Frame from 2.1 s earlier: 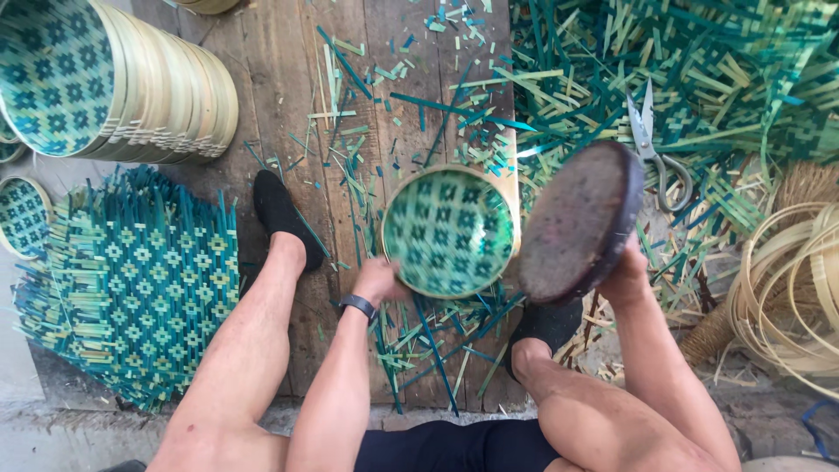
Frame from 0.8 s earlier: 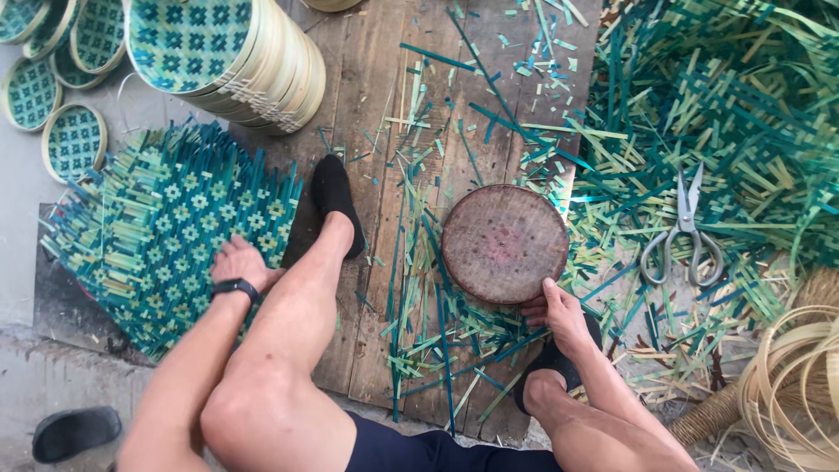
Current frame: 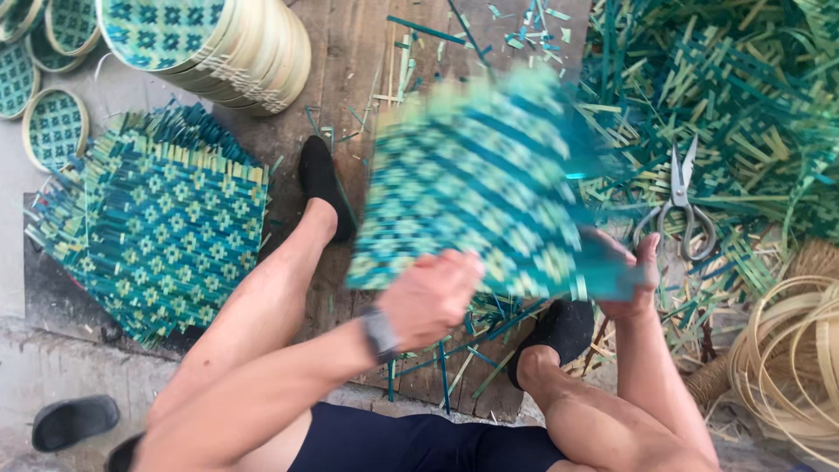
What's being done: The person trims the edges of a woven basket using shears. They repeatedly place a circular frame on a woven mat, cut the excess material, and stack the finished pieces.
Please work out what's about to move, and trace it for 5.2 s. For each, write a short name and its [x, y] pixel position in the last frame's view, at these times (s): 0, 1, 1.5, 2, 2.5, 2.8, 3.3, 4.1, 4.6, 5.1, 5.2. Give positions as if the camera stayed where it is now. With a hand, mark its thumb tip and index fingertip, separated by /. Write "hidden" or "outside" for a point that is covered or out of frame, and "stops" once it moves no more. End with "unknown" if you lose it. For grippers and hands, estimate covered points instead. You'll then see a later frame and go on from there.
teal patterned woven mat: [478, 197] [526, 204] [534, 230] stops
thin bamboo hoop: hidden hidden outside [821, 350] [589, 227] [566, 262] [549, 202] [523, 207] stops
left hand: [448, 297]/[471, 266] [435, 210]/[420, 195] [406, 190]/[379, 172] [561, 181]/[576, 201] [440, 146]/[456, 167] [456, 164]/[458, 192] [435, 152]/[452, 164] [462, 195]/[451, 199] [459, 192]/[452, 191] stops
right hand: [629, 238]/[584, 235] outside outside [795, 464]/[826, 456] [765, 210]/[759, 149] [721, 215]/[695, 174] [677, 212]/[669, 192] [592, 205]/[598, 189] [591, 203]/[598, 200] stops

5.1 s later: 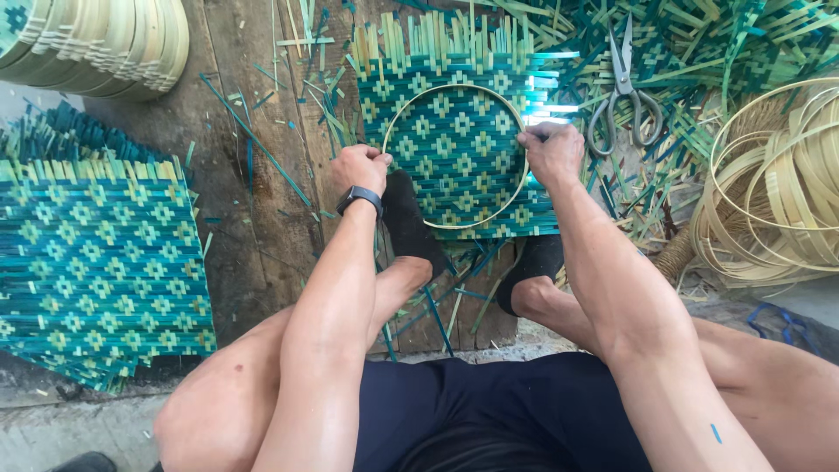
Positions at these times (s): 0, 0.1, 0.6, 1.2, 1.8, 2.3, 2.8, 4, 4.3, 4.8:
teal patterned woven mat: [459, 134] [459, 134] [459, 134] [452, 119] [453, 125] [451, 134] [448, 143] [441, 169] [440, 164] [438, 172]
thin bamboo hoop: [456, 156] [458, 155] [452, 154] [452, 133] [453, 129] [455, 133] [451, 140] [444, 169] [443, 164] [442, 174]
left hand: [387, 156]/[377, 152] [387, 158]/[379, 154] [386, 155]/[379, 152] [428, 62]/[425, 64] [434, 62]/[433, 67] [434, 66]/[430, 75] [433, 67]/[427, 76] [389, 112]/[386, 115] [379, 130]/[376, 139] [377, 134]/[372, 146]
right hand: [521, 136]/[529, 129] [521, 135]/[530, 128] [517, 129]/[528, 119] [415, 208]/[412, 166] [464, 73]/[460, 54] [473, 63]/[486, 65] [470, 57]/[478, 76] [397, 90]/[431, 101] [387, 93]/[431, 99] [389, 99]/[431, 99]

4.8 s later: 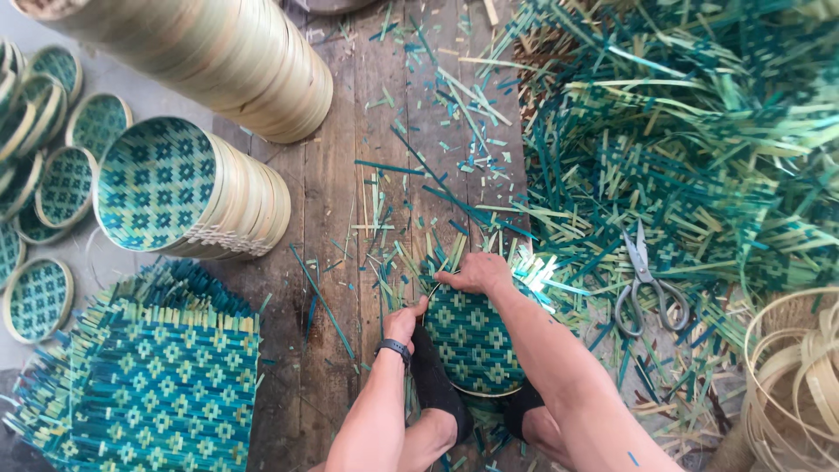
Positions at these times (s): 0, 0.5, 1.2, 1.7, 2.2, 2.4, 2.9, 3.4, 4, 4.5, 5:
teal patterned woven mat: [476, 334] [489, 341] [489, 316] [495, 329] [496, 334] [506, 319] [505, 328] [490, 323] stops
thin bamboo hoop: [478, 337] [489, 341] [489, 316] hidden hidden hidden hidden hidden hidden hidden hidden
gray metal shears: [644, 278] [644, 278] [644, 278] [644, 278] [644, 278] [644, 278] [644, 278] [619, 278] [606, 355] [573, 322] [549, 294]
left hand: [425, 297]/[419, 305] [423, 344]/[411, 335] [417, 299]/[423, 301] [417, 317]/[423, 321] [430, 320]/[417, 314] [401, 310]/[387, 303] [482, 318]/[454, 303] [518, 319]/[481, 285] [531, 343]/[501, 285] [517, 340]/[500, 287] [503, 346]/[510, 291]
right hand: [437, 274]/[471, 274] [626, 362]/[646, 347] [537, 315]/[555, 312] [580, 294]/[564, 300] [485, 359]/[502, 300] [497, 353]/[517, 290] [586, 301]/[599, 285] [612, 321]/[646, 304] [603, 375]/[624, 370] [572, 333]/[598, 318] [572, 312]/[589, 295]

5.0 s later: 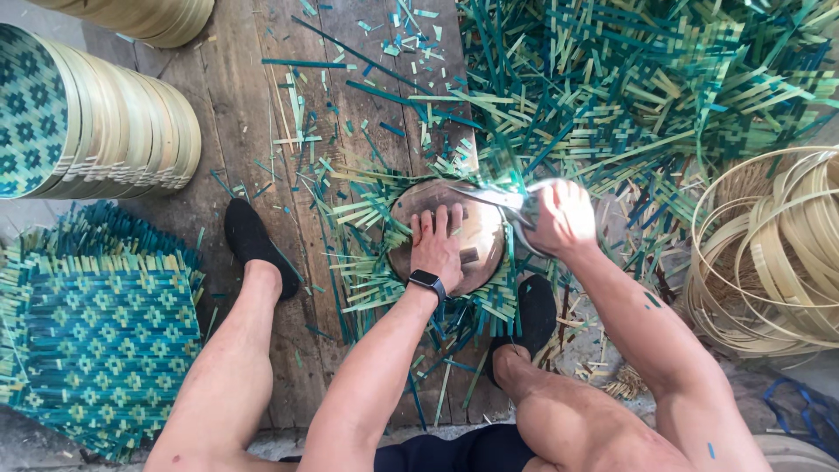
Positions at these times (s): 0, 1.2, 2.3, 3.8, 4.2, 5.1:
gray metal shears: [509, 201] [524, 206] [490, 201] [492, 199] [492, 197] [496, 206]
left hand: [455, 266]/[456, 206] [475, 246]/[423, 219] [462, 272]/[455, 220] [482, 262]/[410, 231] [475, 262]/[405, 224] [476, 248]/[425, 214]
right hand: [530, 219]/[548, 198] [542, 222]/[549, 199] [524, 217]/[532, 185] [542, 214]/[547, 209] [535, 211]/[537, 205] [530, 224]/[542, 210]

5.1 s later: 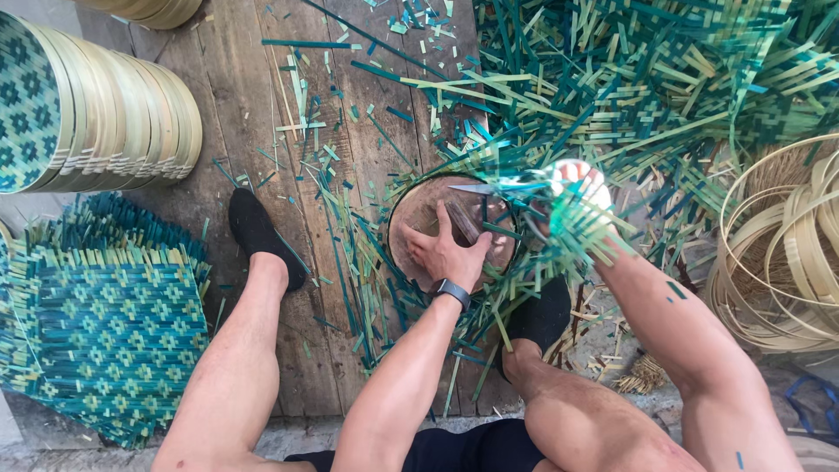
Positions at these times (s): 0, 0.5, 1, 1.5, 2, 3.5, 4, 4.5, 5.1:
round brown wooden mold: [452, 235] [455, 232] [451, 238] [453, 238] [460, 235] [464, 230] [464, 239] [461, 222] [492, 221]
teal patterned woven mat: [452, 235] [454, 232] [451, 238] [452, 238] [456, 236] [459, 233] [463, 239] [459, 221] [473, 205]
thin bamboo hoop: [452, 235] [454, 232] [451, 238] [452, 238] [456, 236] [459, 233] [463, 239] [459, 221] [483, 214]
gray metal shears: [511, 189] [505, 184] [498, 185] [604, 151] [645, 174] stops
left hand: [489, 234]/[436, 198] [485, 253]/[461, 200] [473, 271]/[475, 216] [474, 269]/[477, 222] [493, 336]/[503, 298] [444, 173]/[435, 173] [401, 238]/[390, 233] [441, 280]/[439, 280] [449, 275]/[429, 254]
right hand: [547, 208]/[561, 193] [549, 204]/[556, 187] [546, 192]/[543, 176] [609, 177]/[622, 174] [544, 259]/[577, 243] [516, 224]/[522, 223] [522, 244]/[524, 237] [515, 247]/[522, 250] [505, 223]/[505, 220]

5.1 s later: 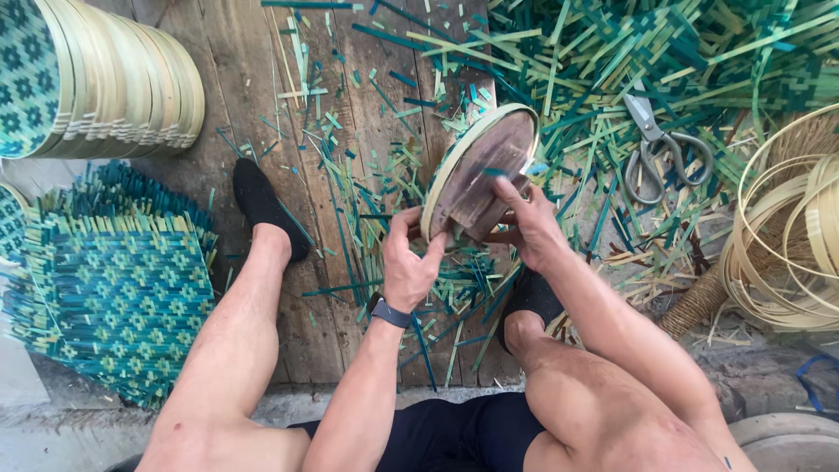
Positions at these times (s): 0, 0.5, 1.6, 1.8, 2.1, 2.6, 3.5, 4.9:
round brown wooden mold: [485, 177] [514, 175] [438, 179] stops
teal patterned woven mat: [468, 164] [500, 164] [399, 187] [440, 207] [475, 237] [444, 195] [363, 52] hidden
thin bamboo hoop: [478, 173] [508, 171] [399, 187] [440, 207] [475, 237] [444, 195] [363, 52] hidden
teal patterned woven mat: [122, 295] [122, 295] [122, 295] [122, 295] [122, 295] [122, 295] [122, 295] [103, 302]
left hand: [443, 236]/[423, 215] [466, 200]/[466, 175] [309, 165]/[325, 169] [365, 168]/[374, 177] [418, 171]/[419, 187] [393, 137]/[392, 142] [373, 130]/[380, 115] [134, 379]/[128, 371]
right hand: [500, 182]/[503, 182] [517, 190]/[505, 186] [524, 210]/[502, 222] [533, 191]/[540, 176] [508, 161]/[513, 153] [611, 162]/[647, 141] [550, 234]/[550, 224] [532, 228]/[533, 219]

